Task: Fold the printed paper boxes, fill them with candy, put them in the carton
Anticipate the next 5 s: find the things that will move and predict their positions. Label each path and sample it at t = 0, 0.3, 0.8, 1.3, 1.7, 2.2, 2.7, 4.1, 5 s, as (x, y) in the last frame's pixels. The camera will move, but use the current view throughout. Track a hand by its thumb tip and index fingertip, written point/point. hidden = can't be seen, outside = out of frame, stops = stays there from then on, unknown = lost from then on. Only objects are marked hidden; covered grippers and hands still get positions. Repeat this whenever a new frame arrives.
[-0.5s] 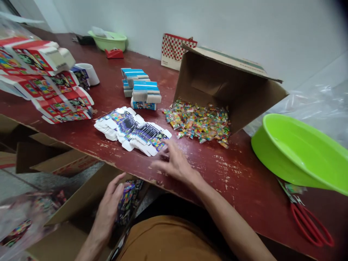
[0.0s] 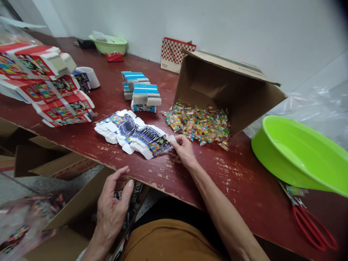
purple printed paper box: (160, 146) (167, 195) (166, 203) (174, 186) (174, 199) (170, 198) (169, 195) (166, 198) (135, 218)
left hand: (129, 180)/(125, 169) (159, 188)/(169, 183) (178, 195)/(176, 195) (176, 186)/(160, 164) (173, 185)/(169, 179) (168, 179)/(171, 183) (166, 172)/(174, 182) (166, 177)/(167, 167) (137, 210)/(143, 202)
right hand: (169, 141)/(173, 141) (176, 171)/(175, 167) (175, 197)/(170, 176) (180, 174)/(181, 166) (179, 179)/(182, 180) (175, 182)/(176, 181) (171, 176)/(174, 175) (168, 193)/(167, 184) (190, 135)/(188, 136)

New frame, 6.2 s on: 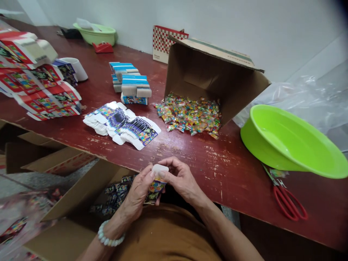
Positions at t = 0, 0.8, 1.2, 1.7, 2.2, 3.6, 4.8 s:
left hand: (158, 170)/(163, 172) (155, 167)/(163, 176) (155, 168)/(160, 175) (150, 165)/(163, 163) (155, 165)/(163, 160) (155, 168)/(165, 166) (148, 163)/(158, 161)
right hand: (160, 172)/(159, 167) (160, 173)/(165, 164) (158, 177)/(159, 178) (161, 175)/(161, 176) (158, 175)/(160, 174) (158, 173)/(157, 172) (151, 199)/(145, 165)

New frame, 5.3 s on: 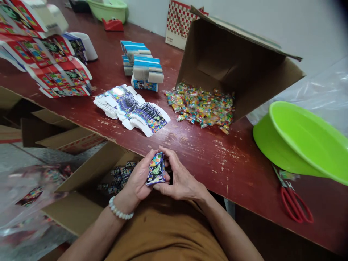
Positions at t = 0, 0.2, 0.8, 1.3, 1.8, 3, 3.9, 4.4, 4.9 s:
purple printed paper box: (156, 169) (158, 169) (153, 169) (150, 174) (105, 183) hidden hidden hidden hidden
purple printed paper box: hidden hidden (156, 123) (156, 123) (156, 122) (168, 169) stops
left hand: (156, 152)/(163, 153) (158, 153)/(164, 153) (154, 154)/(161, 156) (154, 156)/(150, 157) (105, 168)/(100, 171) (182, 170)/(177, 170) (170, 158)/(167, 156) (164, 147)/(175, 158) (163, 148)/(173, 144)
right hand: (155, 188)/(159, 149) (156, 184)/(160, 148) (153, 190)/(161, 146) (147, 194)/(148, 152) (156, 125)/(165, 114) (175, 162)/(169, 151) (174, 156)/(176, 150) (172, 154)/(170, 156) (173, 152)/(171, 156)

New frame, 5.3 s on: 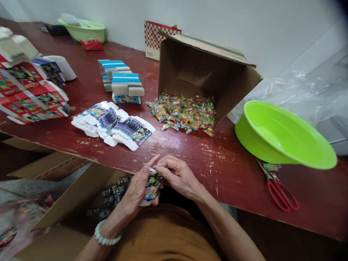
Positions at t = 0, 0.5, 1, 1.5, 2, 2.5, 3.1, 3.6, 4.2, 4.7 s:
purple printed paper box: (152, 186) (155, 200) (131, 210) (159, 188) (169, 177) (165, 183) (159, 185) (158, 185) (155, 181) (120, 196)
small wrapped candy: hidden (209, 129) (190, 136) (172, 164) (174, 163) hidden hidden hidden hidden hidden
small wrapped candy: hidden hidden hidden (167, 154) (172, 146) stops
left hand: (150, 164)/(157, 157) (157, 183)/(158, 178) (133, 209)/(137, 193) (169, 182)/(169, 168) (179, 176)/(177, 164) (169, 163)/(174, 173) (156, 155)/(171, 161) (156, 157)/(172, 159) (154, 158)/(159, 153) (118, 174)/(124, 168)
right hand: (157, 169)/(156, 177) (203, 131)/(206, 122) (192, 142)/(189, 141) (176, 159)/(180, 160) (178, 160)/(180, 162) (176, 165)/(173, 158) (167, 172)/(164, 176) (164, 170)/(166, 174) (159, 193)/(149, 160) (116, 224)/(114, 179)

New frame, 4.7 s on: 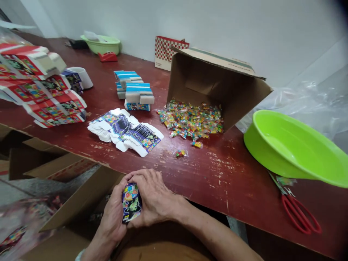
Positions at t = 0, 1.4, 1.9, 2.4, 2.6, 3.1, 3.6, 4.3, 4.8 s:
purple printed paper box: (151, 142) (157, 143) (161, 148) (172, 185) (169, 184) (172, 175) (167, 190) (164, 191) (163, 190)
left hand: (129, 180)/(135, 173) (136, 170)/(134, 158) (143, 164)/(142, 153) (182, 196)/(186, 196) (183, 191)/(178, 192) (175, 176)/(163, 163) (169, 172)/(164, 171) (164, 167)/(171, 167) (162, 167)/(171, 168)
right hand: (126, 231)/(126, 184) (154, 148)/(163, 133) (176, 138)/(177, 141) (179, 162)/(179, 164) (178, 163)/(174, 156) (177, 165)/(172, 165) (173, 168)/(176, 170) (169, 174)/(169, 178) (167, 172)/(165, 173)

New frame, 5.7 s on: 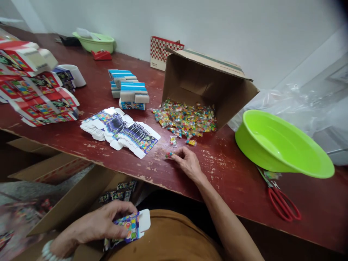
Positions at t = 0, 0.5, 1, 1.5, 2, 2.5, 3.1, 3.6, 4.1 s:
purple printed paper box: (128, 228) (148, 193) (150, 192) (153, 195) (151, 194) (149, 191) (107, 208) hidden hidden
purple printed paper box: hidden hidden hidden hidden (148, 143) (148, 143) (148, 143) (146, 146) (148, 197)
small wrapped candy: (170, 155) (154, 183) (157, 182) hidden hidden hidden hidden hidden hidden
left hand: (130, 233)/(135, 220) (154, 196)/(157, 187) (149, 174)/(158, 178) (159, 176)/(160, 178) (148, 168)/(162, 167) (149, 170)/(154, 162) (100, 185)/(98, 178) (113, 176)/(110, 166) (154, 197)/(166, 189)
right hand: (171, 155)/(175, 156) (157, 183)/(153, 174) (157, 177)/(159, 168) (157, 181)/(156, 175) (154, 180)/(157, 182) (143, 213)/(147, 175) (142, 151)/(151, 132) (154, 137)/(160, 137) (153, 170)/(156, 166)

